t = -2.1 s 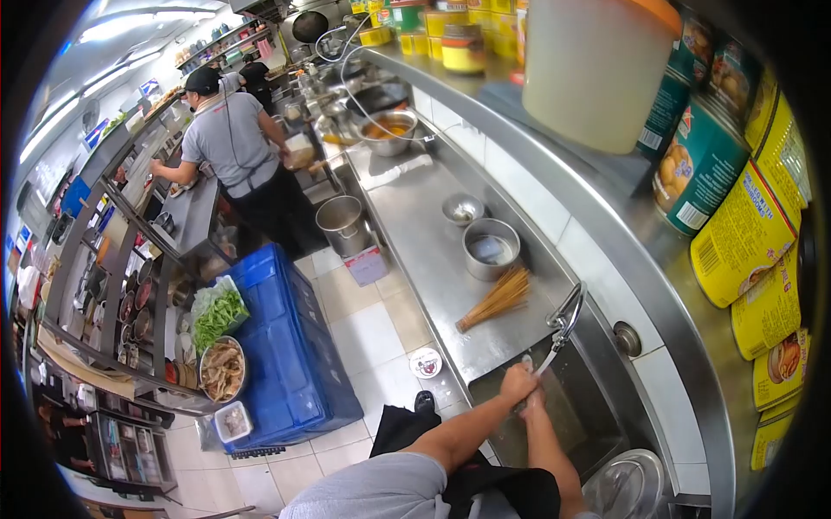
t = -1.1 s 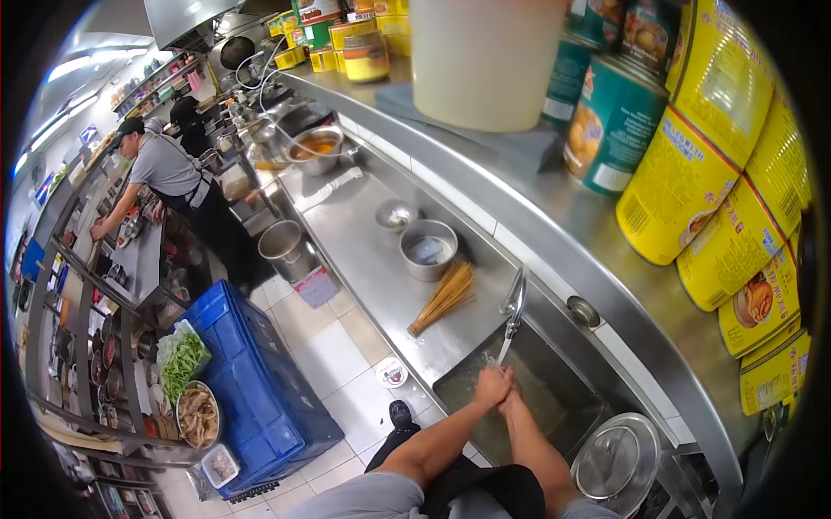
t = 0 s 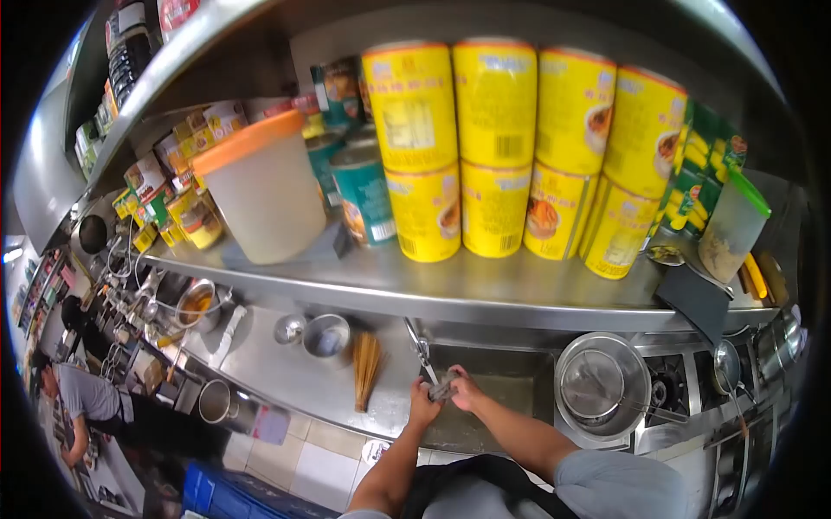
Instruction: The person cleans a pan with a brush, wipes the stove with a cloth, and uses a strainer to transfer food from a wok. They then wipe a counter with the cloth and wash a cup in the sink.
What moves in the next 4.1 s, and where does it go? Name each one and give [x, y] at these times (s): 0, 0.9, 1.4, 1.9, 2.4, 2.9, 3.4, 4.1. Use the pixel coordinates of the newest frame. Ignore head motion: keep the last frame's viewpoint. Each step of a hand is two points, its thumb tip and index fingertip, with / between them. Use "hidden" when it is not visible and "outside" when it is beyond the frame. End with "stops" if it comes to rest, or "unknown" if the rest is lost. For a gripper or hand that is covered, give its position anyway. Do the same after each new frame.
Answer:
grey cloth: [440, 388] [458, 411] [455, 405] [452, 399] [457, 399] [462, 400] hidden hidden
left hand: [443, 399]/[430, 386] [437, 416]/[455, 391] [438, 411]/[438, 408] [440, 415]/[445, 390] [464, 412]/[461, 404] [461, 413]/[453, 390] [475, 411]/[467, 409] [464, 421]/[453, 428]
right hand: [451, 387]/[449, 372] [449, 411]/[451, 410] [446, 417]/[446, 414] [458, 402]/[462, 403] [469, 409]/[467, 404] [471, 408]/[471, 403] [469, 408]/[471, 411] [452, 383]/[452, 379]

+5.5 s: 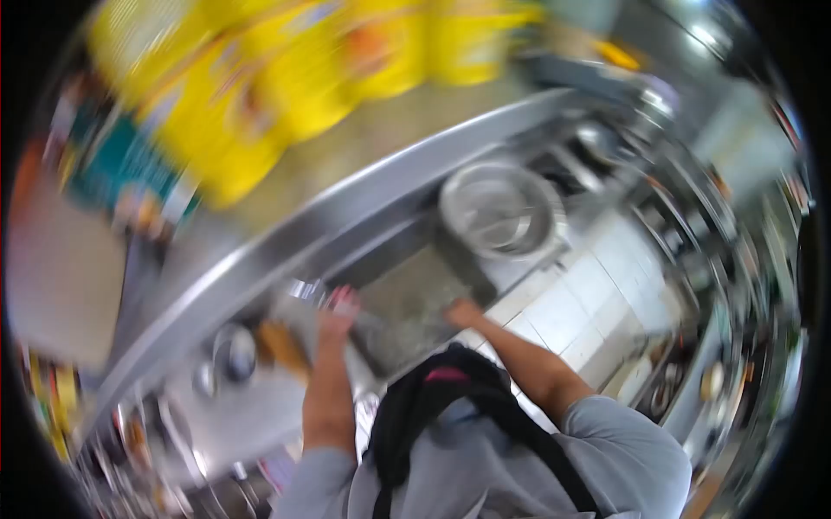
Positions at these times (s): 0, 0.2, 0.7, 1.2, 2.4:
grey cloth: [445, 320] [441, 318] [498, 377] [501, 409] [516, 386]
left hand: [323, 299]/[341, 286] [308, 281]/[327, 278] [418, 312]/[422, 310] [444, 315]/[453, 316] [462, 316]/[471, 314]
right hand: [445, 308]/[454, 311] [440, 314]/[443, 317] [504, 370]/[491, 370] [511, 403]/[496, 403] [525, 378]/[511, 380]

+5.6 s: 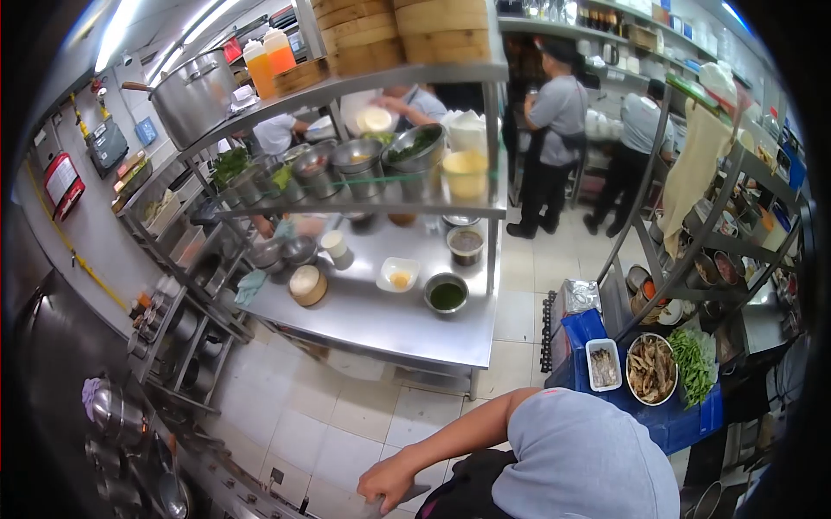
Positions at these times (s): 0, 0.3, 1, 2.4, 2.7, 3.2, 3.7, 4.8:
grey cloth: hidden hidden [248, 436] outside [195, 473] [221, 502] stops

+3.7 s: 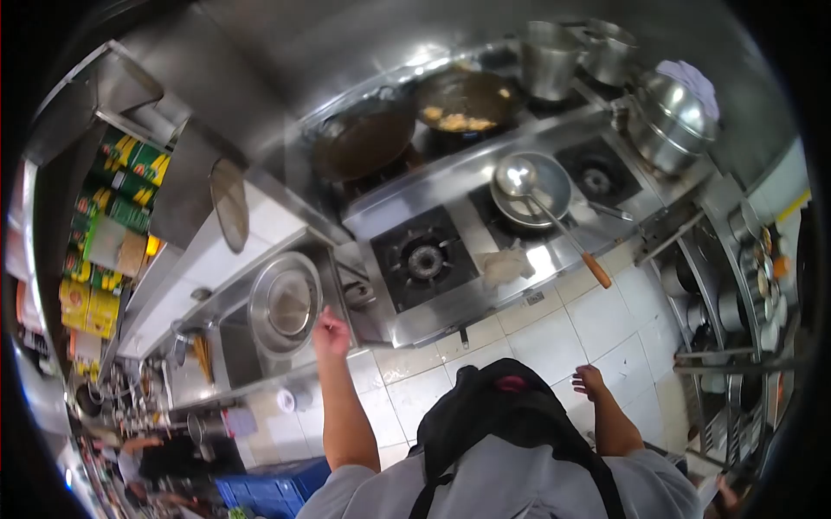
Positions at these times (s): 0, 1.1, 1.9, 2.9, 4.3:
long-handled mesh strainer: [292, 306] [432, 80] [459, 105] [483, 89] [491, 92]
fried food pieces: [456, 121] [456, 121] [478, 118] [486, 93] [489, 96]
left hand: [318, 315]/[326, 313] [434, 123]/[430, 124] [438, 127]/[442, 129] [482, 125]/[483, 124] [480, 130]/[483, 130]
right hand: [580, 372]/[578, 370] [628, 339]/[625, 337] [608, 374]/[604, 373] [609, 385]/[605, 383] [611, 378]/[607, 377]

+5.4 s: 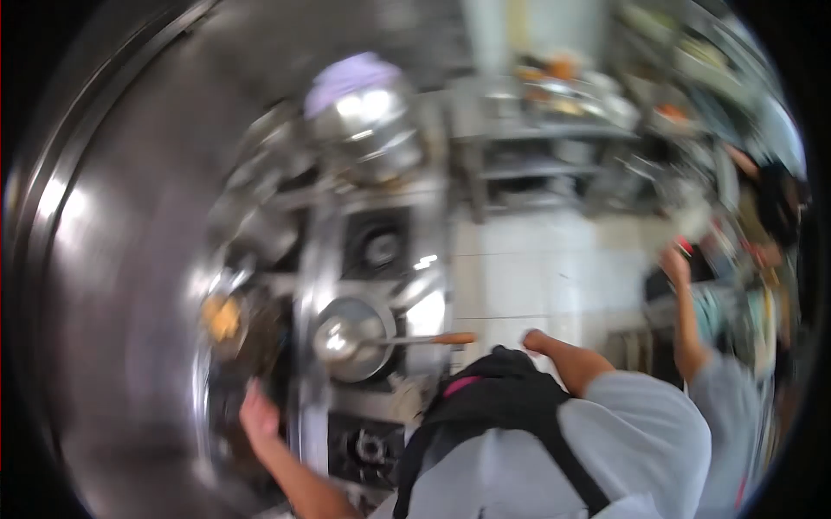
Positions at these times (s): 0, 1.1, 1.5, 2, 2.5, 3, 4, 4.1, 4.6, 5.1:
long-handled mesh strainer: [226, 324] [222, 335] [227, 335] [225, 336] [238, 340] [237, 337] hidden hidden [722, 350] [778, 391]
fried food pieces: [221, 317] [220, 330] [226, 331] [223, 333] [233, 342] [231, 339] hidden hidden [726, 342] [782, 386]
left hand: [252, 393]/[256, 381] [261, 398]/[262, 391] [258, 396]/[260, 390] [254, 397]/[257, 392] [264, 397]/[266, 391] [263, 401]/[266, 396] unknown
right hand: [527, 349]/[530, 349] [531, 357]/[529, 358] [528, 359]/[528, 360] [534, 359]/[533, 359] [536, 356]/[534, 358] [543, 369]/[542, 371] unknown

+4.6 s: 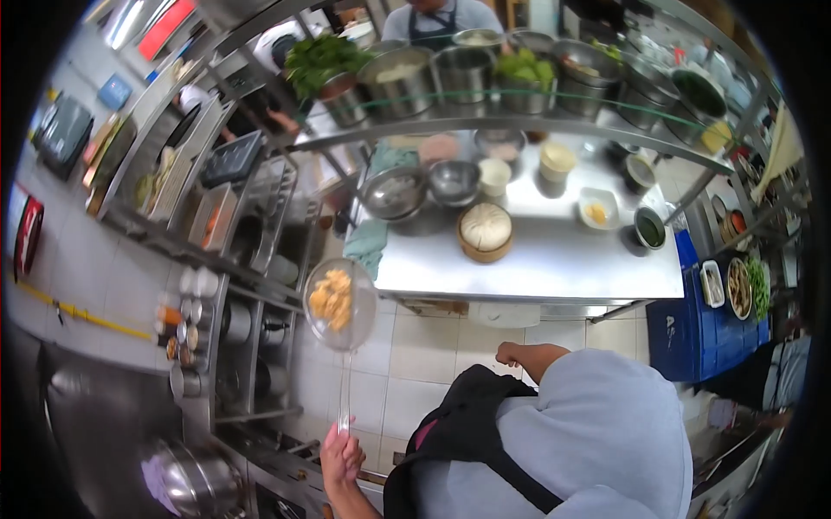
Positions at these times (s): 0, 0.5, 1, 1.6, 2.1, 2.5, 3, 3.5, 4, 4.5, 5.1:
long-handled mesh strainer: [339, 304] [424, 159] [451, 146] [459, 156] [401, 168] [326, 251] [304, 299] [305, 304] [309, 312] [322, 283] [347, 249]
fried food pieces: [331, 298] [417, 153] [444, 142] [452, 148] [394, 164] [318, 249] [296, 300] [297, 303] [301, 310] [314, 281] [338, 246]
light green cloth: [365, 244] [365, 244] [365, 244] [365, 244] [365, 244] [365, 244] [365, 244] [365, 244] [368, 262] [447, 190] [438, 206]
left hand: [344, 433]/[352, 422] [378, 250]/[393, 250] [407, 224]/[415, 222] [421, 237]/[429, 235] [367, 277]/[380, 269] [328, 369]/[336, 359] [327, 407]/[333, 395] [331, 410]/[337, 401] [333, 415]/[338, 403] [336, 397]/[343, 388] [345, 369]/[354, 361]
right hand: [507, 361]/[506, 364] [524, 355]/[524, 360] [527, 349]/[525, 353] [526, 353]/[523, 358] [501, 341]/[503, 345] [446, 202]/[449, 197] [457, 155]/[454, 158] [386, 241]/[389, 231] [373, 261]/[369, 250] [430, 202]/[445, 185] [432, 203]/[444, 186]

